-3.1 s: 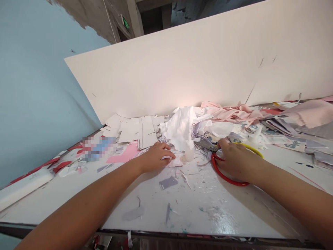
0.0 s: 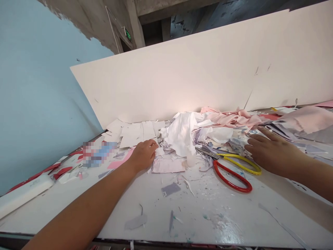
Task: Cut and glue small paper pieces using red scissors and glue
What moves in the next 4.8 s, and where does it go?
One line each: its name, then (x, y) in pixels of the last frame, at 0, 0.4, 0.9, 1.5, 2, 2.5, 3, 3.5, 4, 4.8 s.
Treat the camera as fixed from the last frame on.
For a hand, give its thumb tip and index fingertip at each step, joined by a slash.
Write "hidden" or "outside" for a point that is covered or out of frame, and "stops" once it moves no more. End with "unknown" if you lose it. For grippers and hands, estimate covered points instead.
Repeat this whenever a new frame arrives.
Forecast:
large white fabric piece: (182, 133) (182, 133) (177, 137) (171, 144) (162, 140) (161, 140) (161, 134) (158, 122) (172, 97) (150, 129)
left hand: (153, 151)/(158, 149) (153, 152)/(158, 151) (150, 148)/(155, 147) (148, 133)/(156, 139) (150, 150)/(150, 140) (146, 146)/(145, 140) (136, 139)/(135, 134) (135, 126)/(132, 120) (137, 106)/(143, 107) (124, 105)/(120, 102)
right hand: (255, 151)/(251, 154) (219, 129)/(215, 127) unknown

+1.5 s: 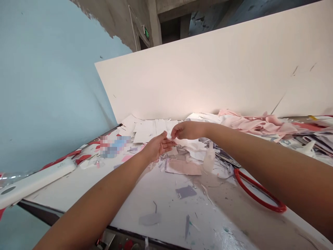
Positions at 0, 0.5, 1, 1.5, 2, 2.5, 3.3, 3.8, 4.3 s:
large white fabric piece: (190, 144) (179, 140) (179, 140) (178, 133) (177, 120) (197, 95) (169, 127) (177, 116) (194, 129)
left hand: (167, 131)/(173, 138) (166, 148)/(167, 139) (162, 144)/(162, 138) (153, 135)/(152, 131) (153, 123)/(151, 116) (159, 103)/(165, 104) (146, 100)/(142, 97) (145, 104)/(147, 93) (172, 137)/(177, 130)
right hand: (179, 139)/(172, 138) (190, 137)/(182, 130) (188, 132)/(193, 132) (203, 130)/(202, 127) (197, 115)/(200, 118) (226, 81)/(222, 76) (193, 143)/(189, 127) unknown

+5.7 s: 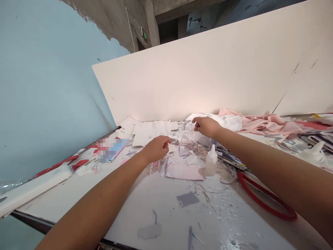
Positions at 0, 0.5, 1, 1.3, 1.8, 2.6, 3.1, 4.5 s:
small white paper piece: (172, 148) (168, 143) (172, 144) (175, 140) (169, 144) (174, 141) (177, 144) (179, 149)
left hand: (167, 148)/(171, 146) (169, 143)/(170, 139) (174, 141)/(171, 136) (180, 144)/(177, 137) (166, 144)/(167, 139) (171, 142)/(171, 136) (165, 130)/(176, 134) (182, 150)/(183, 146)
right hand: (196, 130)/(192, 125) (193, 128)/(193, 126) (194, 133)/(190, 133) (181, 144)/(181, 142) (191, 134)/(193, 134) (203, 125)/(201, 114) (183, 143)/(182, 142) (235, 187)/(224, 184)

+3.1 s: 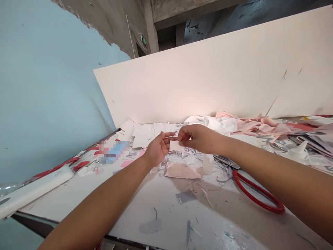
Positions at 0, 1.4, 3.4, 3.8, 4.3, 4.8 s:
red and yellow scissors: (241, 174) (241, 174) hidden (235, 178) (232, 176) (228, 174)
small white paper piece: (175, 144) (177, 149) (176, 142) (180, 139) (183, 142) (180, 139)
left hand: (164, 131)/(175, 135) (180, 150)/(181, 146) (177, 145)/(177, 144) (183, 142)/(181, 143) (185, 142)/(180, 144) (180, 142)/(178, 143)
right hand: (181, 143)/(180, 142) (227, 182)/(219, 181) unknown

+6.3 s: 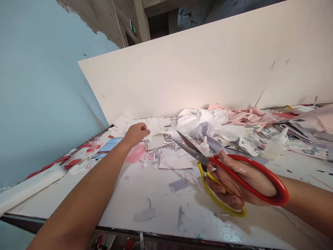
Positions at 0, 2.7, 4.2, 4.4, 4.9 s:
red and yellow scissors: (213, 164) (214, 169) (229, 146) (231, 141) (227, 153)
small white paper piece: (152, 128) (178, 133) (172, 140) (168, 161) (167, 163)
left hand: (150, 132)/(146, 133) (179, 132)/(174, 134) (171, 143)/(170, 144) (166, 161)/(169, 159) (164, 160)/(166, 160)
right hand: (218, 147)/(222, 182) (209, 170)/(214, 174) (224, 148)/(231, 153) (224, 141)/(237, 141) (230, 153)/(236, 155)

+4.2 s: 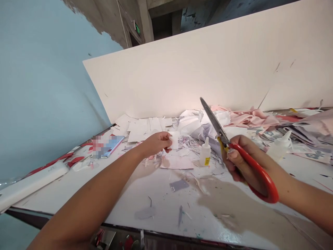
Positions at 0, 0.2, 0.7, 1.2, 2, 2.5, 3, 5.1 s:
red and yellow scissors: (230, 147) (232, 142) (228, 155) (226, 153) (235, 152) stops
small white paper piece: (174, 140) (169, 161) (168, 163) (177, 158) (182, 159) (184, 158) (185, 161) hidden
small glue bottle with yellow label: (206, 154) (206, 154) (206, 154) (206, 154) (204, 154) (208, 152) (215, 157) hidden
left hand: (173, 143)/(172, 144) (167, 161)/(170, 159) (165, 160)/(167, 160) (183, 156)/(183, 155) (181, 154)/(183, 155) (184, 155)/(187, 153) (183, 162)/(188, 162) (171, 138)/(170, 140)
right hand: (226, 150)/(232, 154) (226, 143)/(239, 142) (231, 154)/(237, 157) (226, 152)/(228, 150) (209, 158)/(209, 154) (207, 154)/(208, 148) (214, 153)/(209, 153) unknown

